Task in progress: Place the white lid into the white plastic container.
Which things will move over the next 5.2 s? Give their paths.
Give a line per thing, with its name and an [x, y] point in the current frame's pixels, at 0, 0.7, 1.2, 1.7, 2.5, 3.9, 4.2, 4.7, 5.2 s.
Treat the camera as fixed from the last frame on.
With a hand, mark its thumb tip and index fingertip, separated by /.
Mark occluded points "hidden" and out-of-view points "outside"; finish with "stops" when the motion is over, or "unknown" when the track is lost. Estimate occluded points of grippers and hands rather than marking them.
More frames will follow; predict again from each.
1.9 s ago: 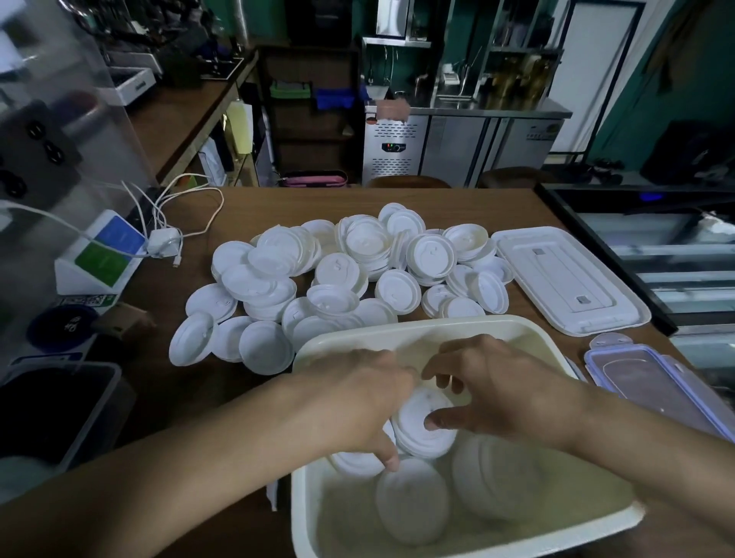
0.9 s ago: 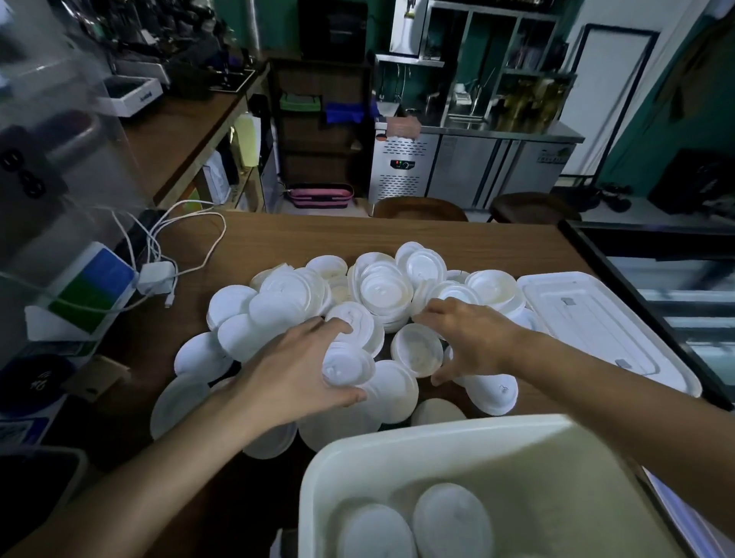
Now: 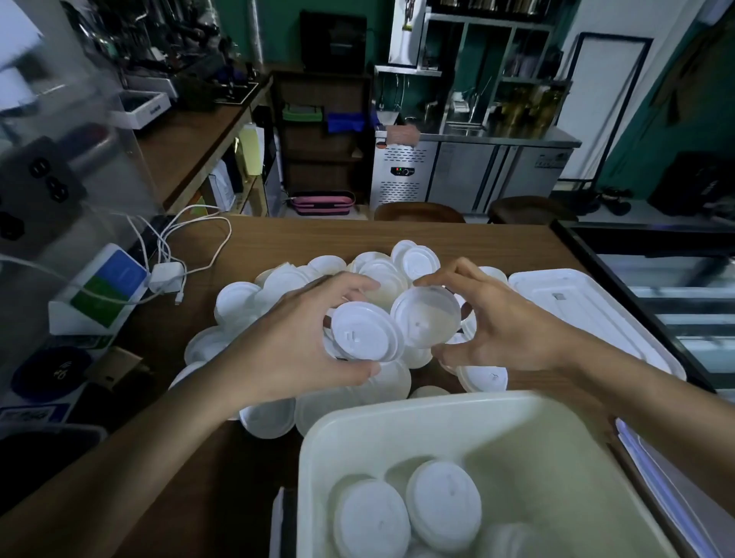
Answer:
white plastic cup lid: [365, 331] [425, 457] [386, 528] [377, 525] [376, 530] [365, 518] stops
white plastic cup lid: [425, 316] [499, 444] [466, 494] [443, 499] stops
white plastic cup lid: [385, 382] [385, 382] [385, 382] [385, 382] [385, 382] [385, 382] [397, 380] [391, 360] [383, 333]
white plastic cup lid: hidden [413, 345] [413, 345] [413, 345] [413, 345] [413, 345] [413, 343] [423, 330] [448, 310]
left hand: [377, 372]/[381, 289] outside/[456, 413] outside/[391, 501] [376, 554]/[377, 494] [361, 542]/[378, 498] [406, 394]/[405, 349] [383, 382]/[397, 358] [399, 390]/[404, 347] [382, 363]/[388, 311]
right hand: [436, 355]/[414, 289] [503, 507]/[468, 391] [477, 549]/[444, 452] [449, 542]/[436, 462] [449, 541]/[439, 474] [425, 375]/[403, 322] [415, 372]/[401, 320] [425, 361]/[420, 305] [444, 338]/[446, 281]

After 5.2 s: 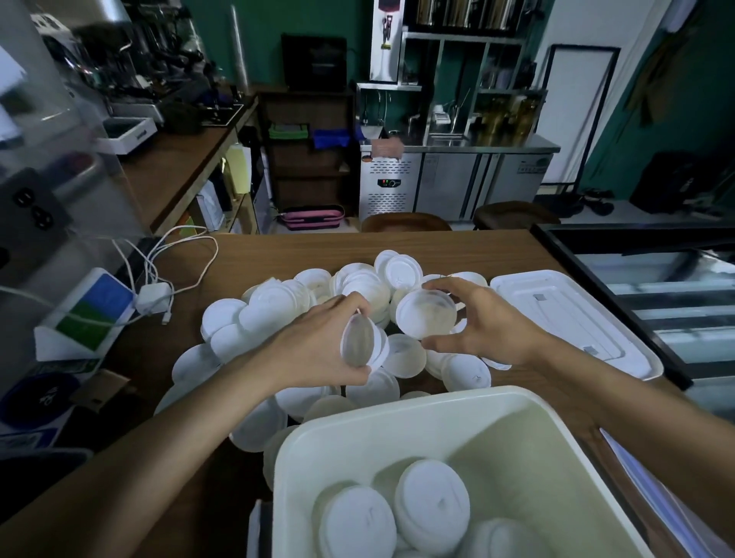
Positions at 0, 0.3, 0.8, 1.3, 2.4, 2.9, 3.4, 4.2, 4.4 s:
white plastic cup lid: [362, 341] [354, 346] [367, 356] [387, 520] outside outside outside outside outside
white plastic cup lid: [426, 315] [430, 329] [460, 373] [467, 485] [451, 540] [456, 553] [467, 542] stops
left hand: [365, 370]/[368, 320] [360, 373]/[359, 339] [385, 399]/[391, 311] outside/[390, 498] outside/[369, 525] unknown
right hand: [423, 342]/[424, 287] [429, 360]/[425, 295] [463, 420]/[450, 335] [477, 546]/[431, 437] outside/[447, 506] outside/[453, 513] outside/[440, 484] [376, 428]/[345, 386] [368, 441]/[324, 389]

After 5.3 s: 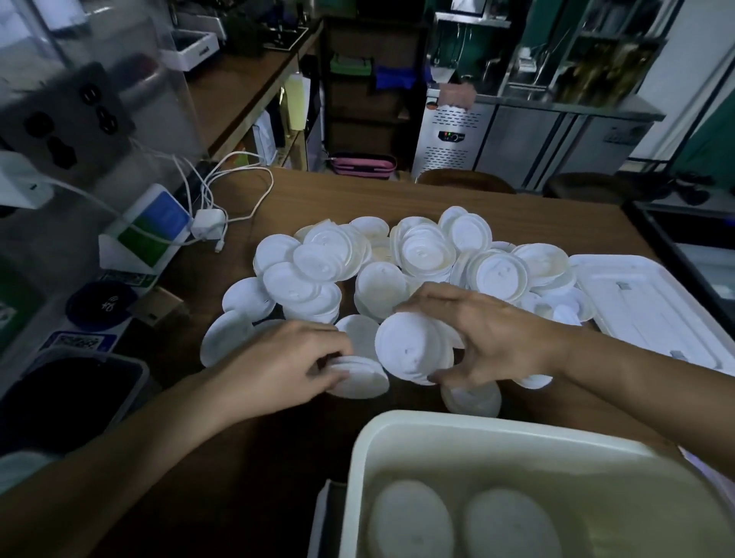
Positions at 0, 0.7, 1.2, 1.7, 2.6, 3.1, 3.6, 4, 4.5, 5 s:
white plastic cup lid: [356, 377] [493, 481] [461, 534] [456, 530] [423, 529] [424, 531] [425, 533] [412, 518] stops
white plastic cup lid: [410, 345] [599, 460] [577, 544] [516, 536] [506, 537] [495, 534] [501, 538] stops
white plastic cup lid: [427, 359] [427, 359] [427, 359] [427, 359] [427, 359] [427, 359] [427, 359] [427, 358] [427, 356] [426, 339]
white plastic cup lid: [471, 397] [471, 397] [471, 397] [471, 397] [471, 397] [471, 397] [471, 397] [471, 397] [475, 392] [479, 363]
left hand: [353, 369]/[337, 370] [460, 501]/[486, 482] [436, 514]/[473, 506] outside/[443, 523] [413, 550]/[427, 501] unknown
right hand: [431, 380]/[396, 311] [616, 540]/[603, 415] outside/[541, 463] outside/[510, 496] outside/[506, 493] outside/[502, 502] outside/[504, 486] [556, 426]/[551, 381] [490, 412]/[467, 351] [482, 393]/[470, 336]

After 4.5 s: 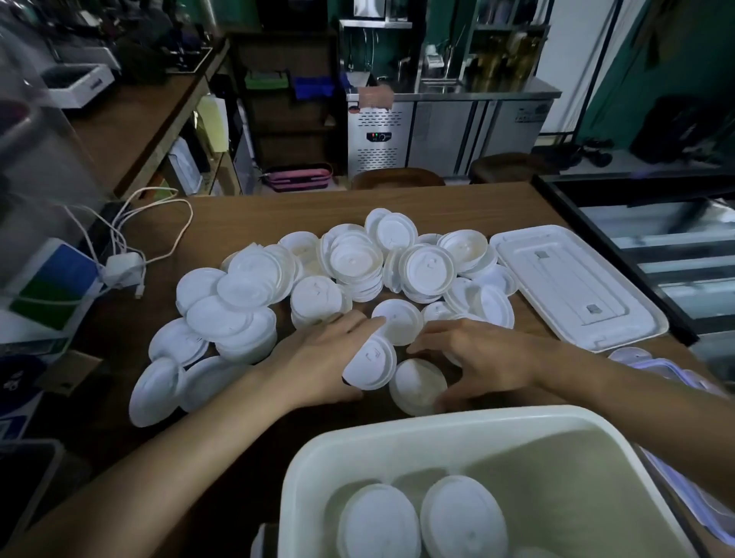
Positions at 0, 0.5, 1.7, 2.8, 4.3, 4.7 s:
white plastic cup lid: [370, 361] [364, 345] [360, 326] outside hidden hidden
white plastic cup lid: [418, 387] [416, 357] [466, 360] [484, 526] [472, 533] [467, 532]
left hand: [365, 390]/[384, 317] [365, 380]/[368, 323] [371, 370]/[377, 277] outside/[392, 516] unknown
right hand: [434, 402]/[406, 347] [423, 386]/[406, 333] [472, 411]/[456, 317] outside/[472, 490] outside/[447, 476] outside/[450, 487]

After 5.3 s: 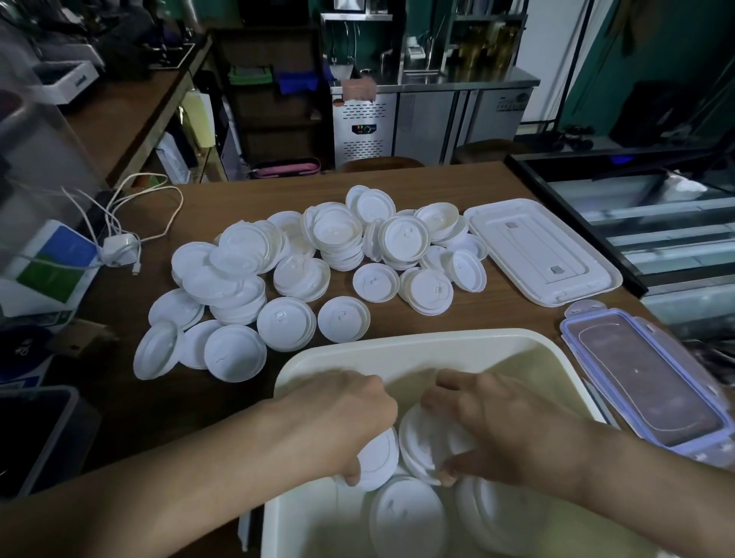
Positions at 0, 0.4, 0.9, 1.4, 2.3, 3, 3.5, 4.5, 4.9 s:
white plastic cup lid: [376, 458] [363, 447] [363, 447] [363, 447] [363, 447] hidden hidden hidden hidden
white plastic cup lid: [343, 319] [343, 319] [346, 315] [348, 311] [358, 372] [369, 448] [376, 447] stops
white plastic cup lid: [428, 291] [428, 291] [425, 286] [423, 285] [456, 401] [422, 518] [410, 519] stops
left hand: [346, 467]/[358, 418] [407, 429]/[414, 363] [355, 338]/[361, 286] [344, 337]/[352, 301] [361, 435]/[403, 318] [357, 493]/[378, 419] [367, 479]/[380, 417] [357, 469]/[363, 430] [359, 464]/[358, 428]
right hand: [439, 476]/[427, 410] [432, 399]/[426, 352] [429, 304]/[419, 257] [420, 307]/[410, 258] [469, 469]/[452, 369] outside/[399, 491] [447, 538]/[402, 506] [459, 534]/[411, 505] [453, 536]/[402, 499]

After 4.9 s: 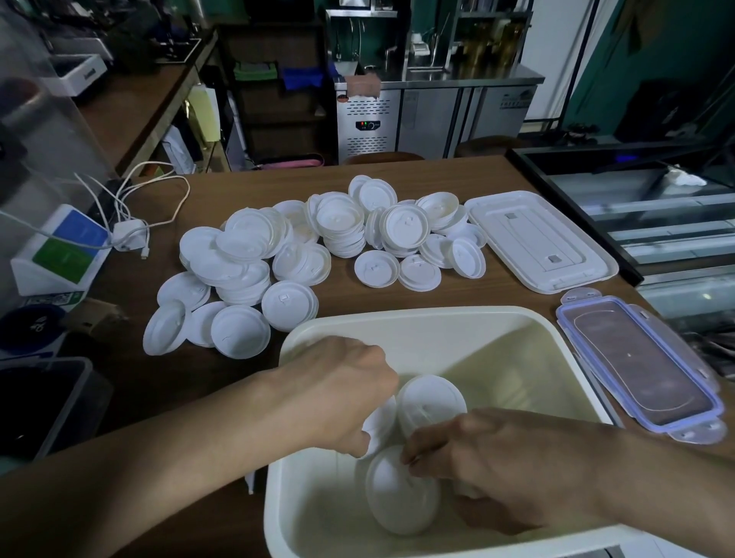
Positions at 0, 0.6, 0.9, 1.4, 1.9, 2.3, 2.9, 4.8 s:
white plastic cup lid: [377, 426] [369, 430] [362, 424] [362, 424] [362, 424] [362, 424] [362, 424] hidden
white plastic cup lid: [377, 268] [377, 268] [377, 268] [377, 268] [378, 262] [376, 270] [367, 276] [371, 423]
white plastic cup lid: [419, 273] [419, 273] [419, 273] [419, 273] [416, 270] [413, 279] [415, 288] [408, 487]
left hand: [358, 432]/[357, 400] [361, 436]/[362, 399] [394, 410]/[393, 368] [372, 268]/[371, 247] [391, 290]/[384, 249] [390, 286]/[377, 249] [371, 295]/[373, 241] [364, 444]/[367, 396]
right hand: [445, 495]/[398, 463] [445, 496]/[411, 471] [443, 417]/[415, 397] [436, 270]/[426, 247] [415, 284]/[407, 250] [412, 297]/[401, 258] [412, 303]/[406, 268] [440, 528]/[394, 456]

